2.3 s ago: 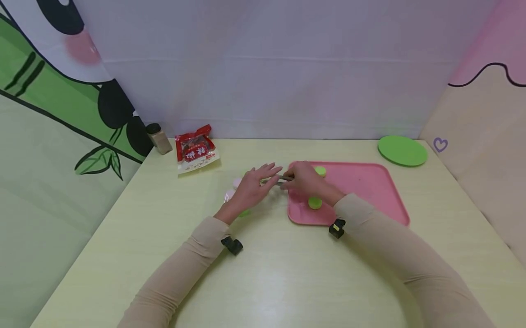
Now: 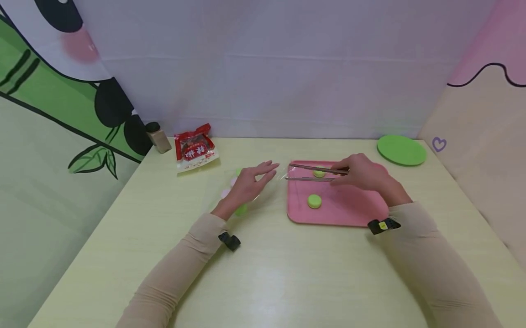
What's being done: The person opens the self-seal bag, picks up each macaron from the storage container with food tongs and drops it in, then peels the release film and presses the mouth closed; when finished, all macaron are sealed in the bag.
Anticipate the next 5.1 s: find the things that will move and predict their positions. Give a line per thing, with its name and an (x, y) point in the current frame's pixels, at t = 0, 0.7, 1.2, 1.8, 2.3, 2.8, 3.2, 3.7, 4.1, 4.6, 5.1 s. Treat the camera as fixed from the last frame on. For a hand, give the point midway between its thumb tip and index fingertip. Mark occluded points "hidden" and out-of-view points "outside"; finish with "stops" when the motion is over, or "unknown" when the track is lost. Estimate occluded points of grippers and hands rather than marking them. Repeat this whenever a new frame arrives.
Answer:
metal food tongs: (322, 174) (354, 177) (352, 179) (354, 180) (355, 180) (355, 178) (346, 176) (306, 181) (284, 184) (275, 186) (277, 184)
green macaron: (319, 172) (319, 172) (319, 172) (319, 172) (319, 172) (321, 172) (310, 169) (272, 180) hidden hidden hidden
right hand: (322, 177) (355, 183) (351, 185) (355, 185) (355, 185) (354, 185) (346, 181) (311, 186) (286, 189) (273, 189) (268, 187)

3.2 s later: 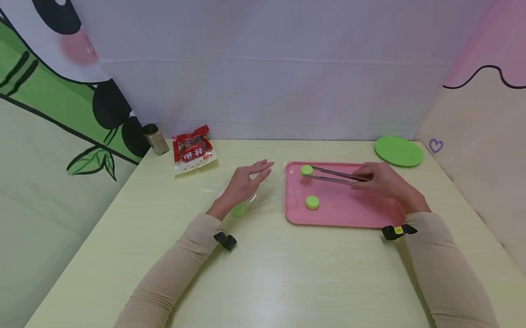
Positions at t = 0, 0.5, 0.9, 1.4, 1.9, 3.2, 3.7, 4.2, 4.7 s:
metal food tongs: (342, 178) (302, 182) (280, 185) (272, 187) (273, 185) (316, 186) (349, 193) (345, 201) (344, 200)
green macaron: (307, 170) (268, 181) hidden hidden hidden hidden hidden hidden hidden
right hand: (342, 182) (307, 187) (283, 190) (269, 190) (265, 189) (319, 189) (354, 198) (351, 204) (350, 204)

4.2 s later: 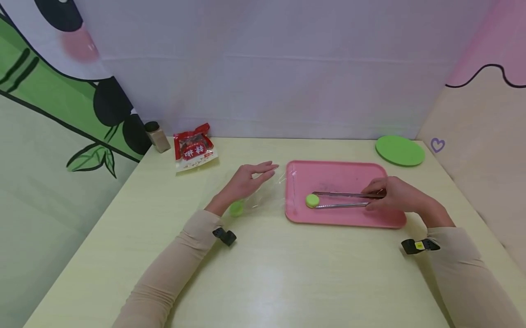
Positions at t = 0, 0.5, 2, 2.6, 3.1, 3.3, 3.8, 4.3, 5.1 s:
metal food tongs: (348, 200) (347, 199) (283, 182) (283, 182) (306, 182) (321, 178) (379, 172) (411, 190) (408, 214)
right hand: (354, 203) (353, 203) (279, 187) (279, 186) (309, 186) (323, 184) (375, 180) (401, 197) (397, 212)

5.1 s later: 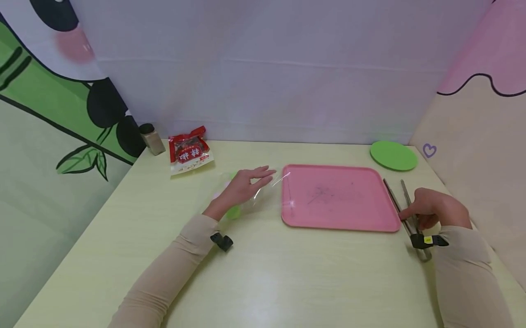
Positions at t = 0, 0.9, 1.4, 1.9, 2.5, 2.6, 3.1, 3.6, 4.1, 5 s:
clear self-seal bag: (244, 193) (243, 192) (245, 193) (251, 195) (252, 196) (251, 202) (247, 233) (247, 226) (244, 215) (240, 215)
green macaron: (236, 176) (236, 176) (236, 176) (236, 176) (236, 176) (230, 183) (220, 227) (220, 229) (220, 214) (216, 215)
green macaron: hidden hidden hidden (234, 199) (234, 199) (235, 204) (251, 232) (250, 232) (249, 220) (246, 218)
green macaron: hidden hidden hidden (244, 188) (244, 188) (242, 192) (240, 220) (238, 222) (239, 209) (233, 208)
left hand: (266, 175) (266, 174) (267, 174) (263, 160) (251, 177) (246, 178) (224, 201) (210, 196) (215, 188) (208, 194)
right hand: (396, 217) (317, 186) (271, 205) (269, 214) (273, 215) (276, 212) (276, 195) (271, 189) (272, 182) (264, 188)

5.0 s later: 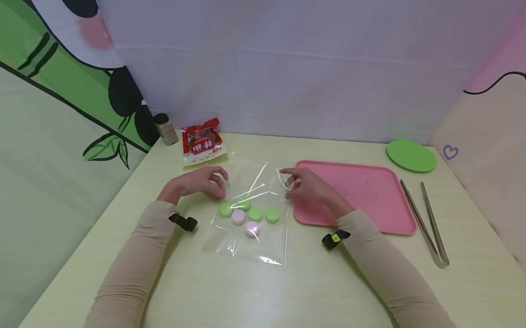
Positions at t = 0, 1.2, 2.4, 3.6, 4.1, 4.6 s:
left hand: (220, 187) (228, 173) stops
right hand: (275, 183) (279, 186) (218, 158) stops

